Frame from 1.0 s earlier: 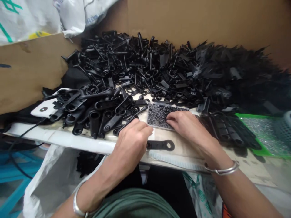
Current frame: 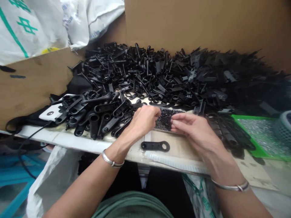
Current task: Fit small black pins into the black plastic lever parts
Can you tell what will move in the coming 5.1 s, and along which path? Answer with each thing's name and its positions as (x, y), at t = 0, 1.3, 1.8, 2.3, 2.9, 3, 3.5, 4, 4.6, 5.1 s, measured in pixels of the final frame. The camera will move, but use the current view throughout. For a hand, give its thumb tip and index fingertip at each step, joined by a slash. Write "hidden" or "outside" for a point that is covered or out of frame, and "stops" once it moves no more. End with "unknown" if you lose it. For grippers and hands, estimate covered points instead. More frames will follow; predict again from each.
small black pin: hidden (169, 139) (176, 143) (172, 142) hidden hidden hidden (169, 139) (167, 146) (162, 147)
left hand: (153, 117)/(158, 120) (171, 139)/(164, 133) (175, 142)/(167, 136) (175, 142)/(167, 136) (174, 142)/(168, 138) (174, 142)/(167, 138) (174, 142)/(168, 139) (171, 141)/(168, 137) (149, 151)/(157, 148) (149, 153)/(158, 149)
right hand: (171, 122)/(172, 118) (175, 139)/(172, 137) (178, 141)/(177, 139) (174, 140)/(175, 138) (174, 140)/(172, 142) (175, 140)/(171, 142) (172, 143)/(170, 141) (172, 141)/(167, 138) (170, 150)/(168, 149) (165, 152)/(163, 152)

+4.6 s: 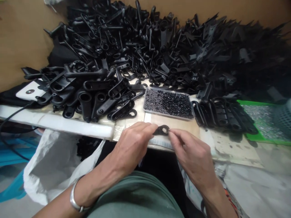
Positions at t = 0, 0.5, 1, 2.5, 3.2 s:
left hand: (149, 135)/(158, 131) (149, 136)/(159, 133) (147, 137)/(160, 137) (146, 137)/(167, 134) (143, 140)/(166, 131)
right hand: (172, 133)/(169, 133) (166, 135)/(163, 135) (165, 133)/(166, 141) (179, 133)/(173, 125) (176, 128)/(171, 118)

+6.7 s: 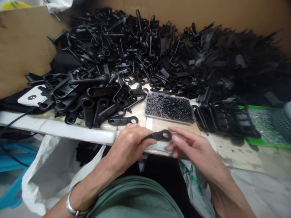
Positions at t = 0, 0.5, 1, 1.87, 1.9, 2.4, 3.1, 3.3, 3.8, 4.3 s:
black plastic lever with ring end: (157, 136) (163, 135) (161, 137) (154, 134) stops
left hand: (156, 140)/(154, 140) (164, 145)/(159, 146) (160, 144)/(158, 143) (128, 122)/(135, 120) (129, 121)/(135, 120) (165, 113)/(169, 119) (167, 106)/(168, 106) (164, 107)/(165, 104) (157, 103)/(163, 103) (135, 121)/(134, 125)
right hand: (173, 134)/(168, 128) (171, 134)/(168, 125) (167, 135)/(163, 129) (175, 112)/(174, 115) (175, 112)/(174, 115) (187, 111)/(182, 111) (183, 118)/(183, 114) (179, 116)/(179, 113) (176, 107)/(176, 103) (178, 129)/(175, 126)

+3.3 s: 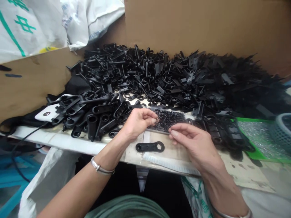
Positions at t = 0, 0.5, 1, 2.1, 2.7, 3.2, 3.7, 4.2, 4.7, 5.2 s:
black plastic lever with ring end: (150, 147) (150, 147) (150, 147) (155, 146) (153, 125) (150, 147) stops
left hand: (158, 121)/(159, 118) (152, 118)/(157, 118) (133, 134)/(133, 138) (148, 148)/(149, 145) (151, 119)/(148, 126) (143, 151)/(143, 149) (141, 131)/(137, 138) (152, 142)/(151, 140) (162, 160)/(157, 157) (162, 159)/(159, 156)
right hand: (171, 130)/(171, 127) (168, 121)/(169, 118) (171, 142)/(169, 139) (176, 147)/(175, 144) (178, 147)/(178, 144) (181, 148)/(181, 145) (185, 150)/(184, 145) (172, 155)/(173, 150) (164, 161)/(166, 157) (167, 159)/(164, 159)

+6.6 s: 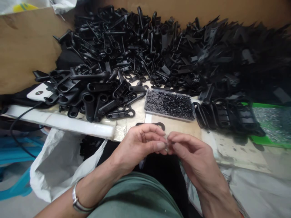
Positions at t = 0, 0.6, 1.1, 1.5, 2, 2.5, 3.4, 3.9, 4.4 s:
small black pin: (167, 144) (166, 145) (165, 146) (165, 145) (167, 135) (160, 129) hidden hidden hidden
left hand: (170, 144)/(165, 135) (168, 146)/(164, 137) (168, 144)/(162, 137) (166, 147)/(163, 140) (141, 133)/(146, 130) (138, 135)/(145, 139) (142, 138)/(154, 136) (142, 140)/(153, 138) (141, 136)/(153, 138)
right hand: (172, 143)/(172, 140) (169, 146)/(167, 147) (171, 147)/(168, 149) (170, 145)/(168, 149) (173, 137)/(169, 140) (164, 131)/(162, 133) (162, 131)/(161, 138) (165, 133)/(164, 139) (164, 132)/(162, 138)

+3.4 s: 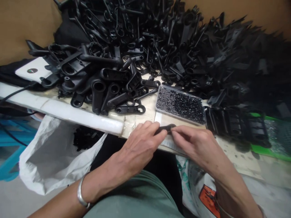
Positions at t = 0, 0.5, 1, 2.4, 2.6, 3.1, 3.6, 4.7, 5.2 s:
black plastic lever with ring end: (163, 129) (163, 129) (163, 129) (179, 133) (178, 132) (235, 118) (216, 117) (227, 121) (227, 121)
black plastic lever with ring end: (130, 110) (130, 110) (130, 110) (130, 110) (130, 110) (132, 108) (127, 109) (158, 122) (161, 126)
left hand: (153, 137)/(165, 136) (153, 139)/(164, 138) (152, 135)/(164, 138) (153, 142)/(180, 138) (156, 140)/(182, 136) (143, 121)/(153, 111) (124, 111)/(128, 109) (150, 129)/(158, 131) (147, 132)/(159, 135)
right hand: (176, 133)/(174, 139) (178, 134)/(177, 141) (176, 133)/(175, 140) (197, 136)/(188, 125) (197, 134)/(188, 122) (250, 107)/(236, 100) (238, 108)/(220, 108) (171, 123)/(168, 111) (169, 126)/(163, 119)

